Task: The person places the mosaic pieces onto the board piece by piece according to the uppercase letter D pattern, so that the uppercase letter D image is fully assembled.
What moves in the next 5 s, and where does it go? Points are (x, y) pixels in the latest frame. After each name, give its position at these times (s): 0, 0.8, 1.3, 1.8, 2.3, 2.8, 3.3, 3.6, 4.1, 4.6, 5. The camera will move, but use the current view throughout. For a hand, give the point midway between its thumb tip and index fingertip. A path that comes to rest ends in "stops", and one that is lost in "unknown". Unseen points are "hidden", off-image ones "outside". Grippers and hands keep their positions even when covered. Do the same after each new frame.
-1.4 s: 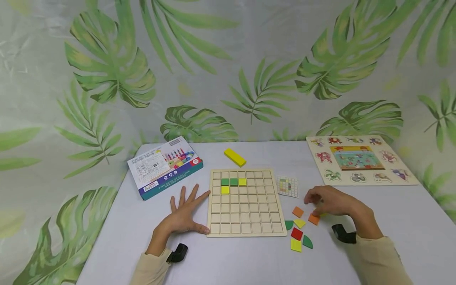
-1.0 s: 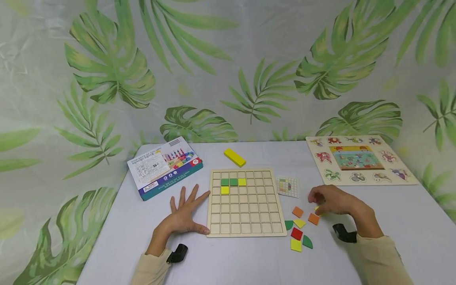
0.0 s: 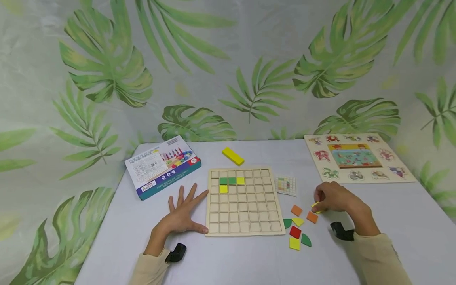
yellow square tile: (316, 207) (293, 192) (277, 190) (261, 190) (239, 189) (226, 195) stops
right hand: (317, 206) (295, 189) (280, 186) (265, 187) (242, 186) (231, 191) (229, 197) stops

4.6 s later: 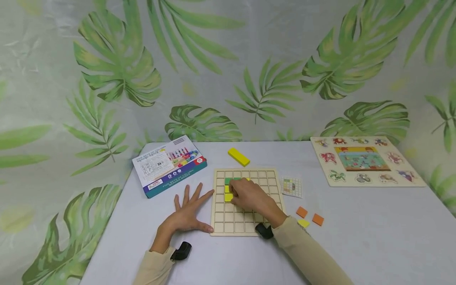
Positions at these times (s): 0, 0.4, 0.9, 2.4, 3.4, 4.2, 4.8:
right hand: (234, 197) (233, 196) (234, 196) (275, 213) (301, 222) (302, 244) (303, 242)

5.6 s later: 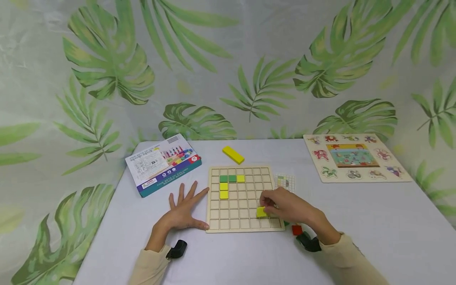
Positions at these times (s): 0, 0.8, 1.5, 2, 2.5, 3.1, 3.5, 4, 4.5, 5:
yellow square tile: (261, 212) (226, 202) stops
right hand: (265, 208) (232, 198) (228, 202) (229, 205) (231, 203) (234, 202) (248, 203) (269, 205) (286, 204) (292, 206)

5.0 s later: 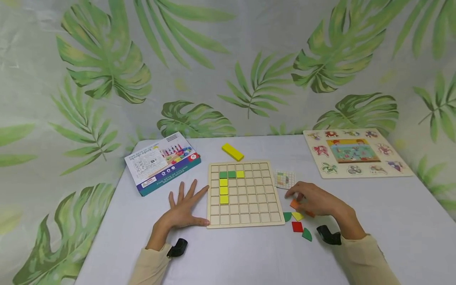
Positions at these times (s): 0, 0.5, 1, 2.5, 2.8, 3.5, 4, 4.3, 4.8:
orange square tile: (294, 204) (294, 204) (293, 201) (262, 197) (251, 196) (230, 203) (226, 208) stops
right hand: (292, 203) (294, 204) (293, 204) (265, 195) (255, 194) (234, 200) (231, 204) (230, 206) (229, 209)

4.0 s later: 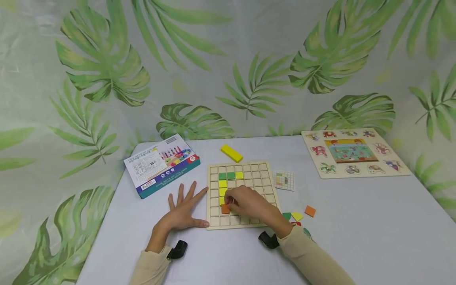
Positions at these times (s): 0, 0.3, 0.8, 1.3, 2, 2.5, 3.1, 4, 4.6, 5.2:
orange square tile: (310, 211) (310, 211) (310, 211) (310, 211) (310, 211) (310, 211) (310, 211) (309, 211) (307, 210) (296, 202)
right hand: (230, 205) (230, 207) (229, 210) (228, 210) (244, 207) (269, 208) (298, 203) (308, 212) (305, 210) (296, 204)

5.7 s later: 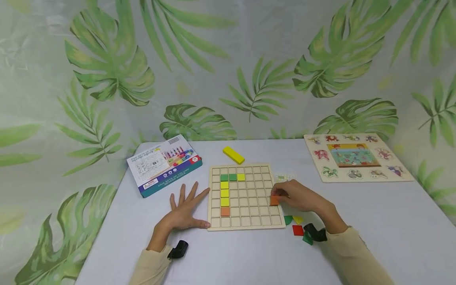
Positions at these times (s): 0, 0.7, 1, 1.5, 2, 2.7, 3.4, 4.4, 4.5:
orange square tile: (274, 200) (244, 201) (238, 205) (236, 209) stops
right hand: (277, 198) (246, 199) (240, 202) (239, 205) (239, 210) (239, 211) (268, 209) (295, 216) (295, 217)

